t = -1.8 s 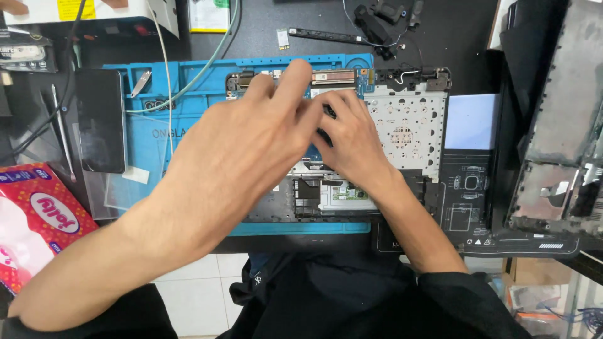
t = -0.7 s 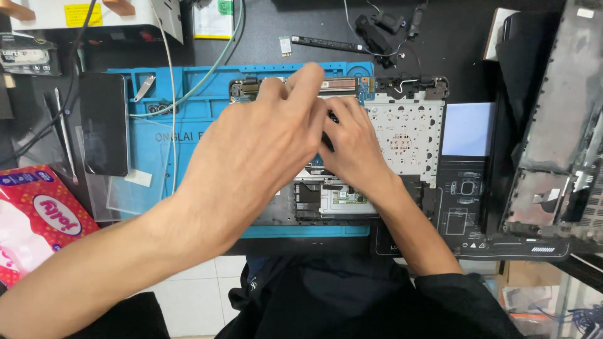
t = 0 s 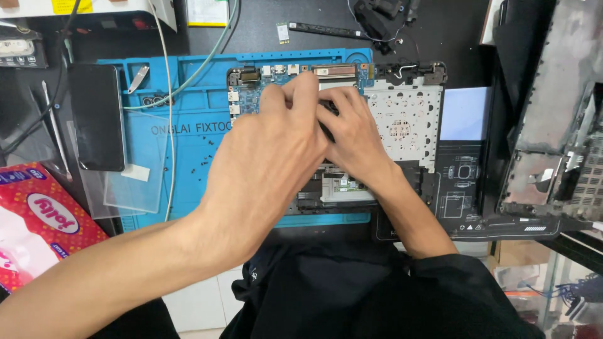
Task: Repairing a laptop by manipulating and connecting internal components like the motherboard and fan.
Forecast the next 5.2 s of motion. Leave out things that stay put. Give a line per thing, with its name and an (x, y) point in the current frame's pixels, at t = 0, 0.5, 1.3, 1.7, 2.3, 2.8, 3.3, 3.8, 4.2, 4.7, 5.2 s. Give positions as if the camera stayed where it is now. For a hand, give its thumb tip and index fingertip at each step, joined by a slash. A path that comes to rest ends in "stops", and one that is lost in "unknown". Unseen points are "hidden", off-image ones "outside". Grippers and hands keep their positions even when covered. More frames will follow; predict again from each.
black-handled screwdriver: hidden hidden hidden hidden (175, 135) (155, 188) (209, 173) (234, 161) (235, 161) (241, 163) (242, 156)
left hand: (283, 134)/(272, 124) (277, 137)/(271, 132) (269, 146)/(264, 142) (272, 143)/(268, 133) (170, 146)/(160, 153) (140, 204)/(137, 208) (192, 185)/(186, 184) (216, 172)/(210, 170) (218, 172)/(210, 168) (228, 177)/(216, 168) (230, 166)/(215, 164)
right hand: (313, 137)/(308, 108) (317, 133)/(310, 112) (312, 139)/(306, 113) (314, 136)/(307, 110) (307, 132)/(295, 114) (305, 132)/(292, 114) (299, 143)/(297, 120) (305, 138)/(301, 129) (305, 140)/(302, 133) (303, 143)/(302, 136) (298, 142)/(299, 129)

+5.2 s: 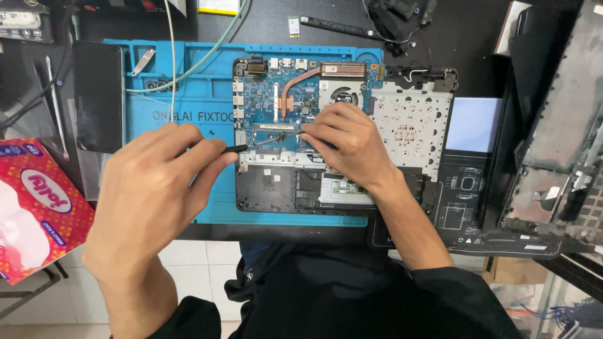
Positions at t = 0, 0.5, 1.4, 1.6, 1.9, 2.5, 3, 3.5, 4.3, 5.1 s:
black-handled screwdriver: (242, 148) (231, 93) (249, 82) hidden hidden hidden hidden hidden hidden hidden
left hand: (228, 156)/(213, 154) (228, 102)/(203, 108) (229, 110)/(241, 90) (243, 107)/(213, 94) (233, 101)/(229, 88) (256, 99)/(238, 78) (216, 95)/(215, 86) (225, 97)/(221, 90) (236, 88)/(231, 81) (218, 88)/(216, 74)
right hand: (301, 139)/(303, 125) (285, 156)/(278, 114) (283, 156)/(277, 109) (285, 156)/(277, 110) stops

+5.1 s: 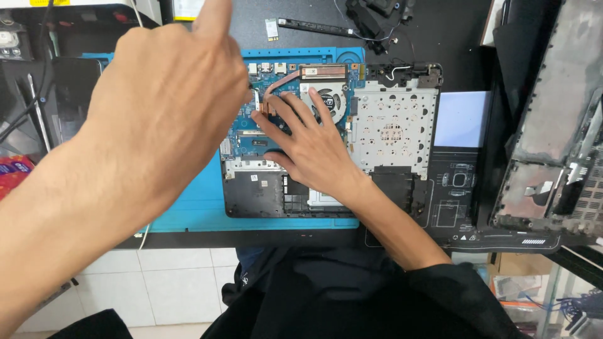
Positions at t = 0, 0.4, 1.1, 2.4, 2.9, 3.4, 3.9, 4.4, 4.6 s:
black-handled screwdriver: hidden hidden hidden (163, 81) (189, 149) (221, 159) (228, 163) (137, 170) (136, 187)
left hand: (181, 95)/(177, 80) (194, 99)/(192, 88) (198, 98)/(198, 82) (144, 88)/(118, 93) (165, 160)/(164, 162) (205, 165)/(203, 166) (206, 166)/(212, 171) (125, 190)/(125, 189) (117, 203)/(115, 204)
right hand: (267, 159)/(256, 115) (266, 160)/(256, 115) (265, 159)/(257, 115) (271, 160)/(262, 129) (274, 142)/(271, 117) (279, 146)/(278, 132) (278, 147)/(278, 132) (273, 150)/(268, 132) (273, 149)/(267, 132)

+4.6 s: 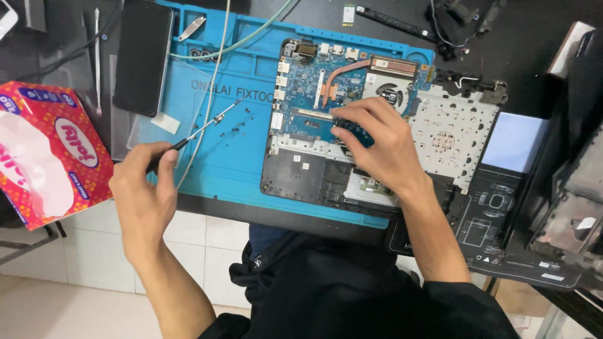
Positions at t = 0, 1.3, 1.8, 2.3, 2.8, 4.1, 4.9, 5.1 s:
black-handled screwdriver: (190, 138) (259, 144) (262, 144) (273, 115) (276, 114) hidden hidden hidden
left hand: (169, 150)/(166, 150) (242, 150)/(237, 140) (244, 150)/(241, 138) (265, 127)/(260, 115) (272, 125)/(265, 115) (286, 125)/(316, 94) (291, 119)/(305, 93) (299, 119)/(312, 97)
right hand: (334, 132)/(336, 114) (334, 139)/(336, 126) (332, 142)/(338, 136) (330, 138)/(333, 108) stops

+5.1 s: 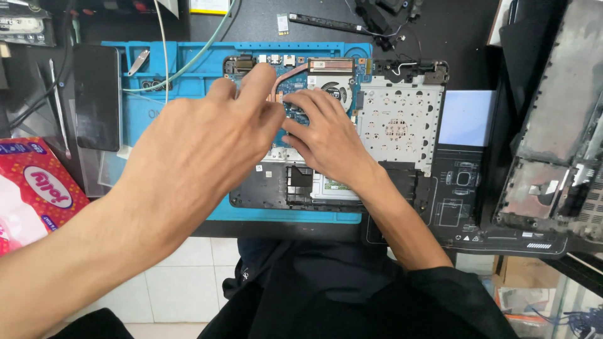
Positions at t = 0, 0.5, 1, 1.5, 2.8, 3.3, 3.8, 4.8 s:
black-handled screwdriver: hidden hidden hidden (161, 108) (197, 125) stops
black laptop bottom cover with silver lining: (559, 124) (559, 124) (559, 124) (559, 124) (559, 124) (559, 124) (559, 124) outside
left hand: (228, 132)/(233, 110) (221, 138)/(222, 122) (215, 135)/(215, 120) (159, 128)/(152, 132) (261, 143)/(234, 110) (258, 145)/(233, 113) (258, 143)/(235, 112) (261, 146)/(251, 122)
right hand: (286, 142)/(276, 116) (285, 142)/(276, 117) (285, 141)/(271, 116) (285, 142)/(271, 116) (356, 144)/(365, 110) (404, 146)/(436, 110) (425, 152)/(459, 119) outside

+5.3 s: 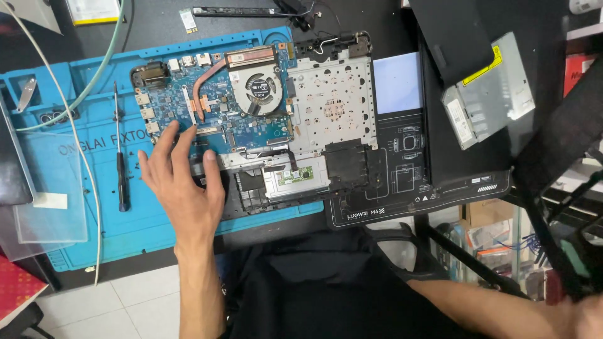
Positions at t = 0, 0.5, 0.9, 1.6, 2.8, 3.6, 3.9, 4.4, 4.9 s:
black laptop bottom cover with silver lining: (561, 212) (491, 145) (334, 115) (526, 183) (488, 77) stops
small Wi-Fi card with white label: (188, 20) (188, 20) (188, 20) (188, 20) (188, 20) (204, 26) (259, 65) (314, 51) (309, 53)
left hand: (209, 154)/(192, 131) (260, 186)/(268, 156) (163, 200)/(185, 159) (309, 185)/(307, 141) (197, 71)/(196, 55) (196, 26)/(189, 11) (255, 57)/(257, 43) (267, 52)/(267, 43) (283, 57)/(284, 38)
right hand: (595, 226)/outside (550, 226)/(558, 192) (388, 219)/(401, 152) (581, 235)/(587, 208) (436, 126)/(447, 109) (322, 73)/(332, 60) (270, 75)/(270, 44) (322, 45)/(316, 37) (317, 46)/(311, 29)

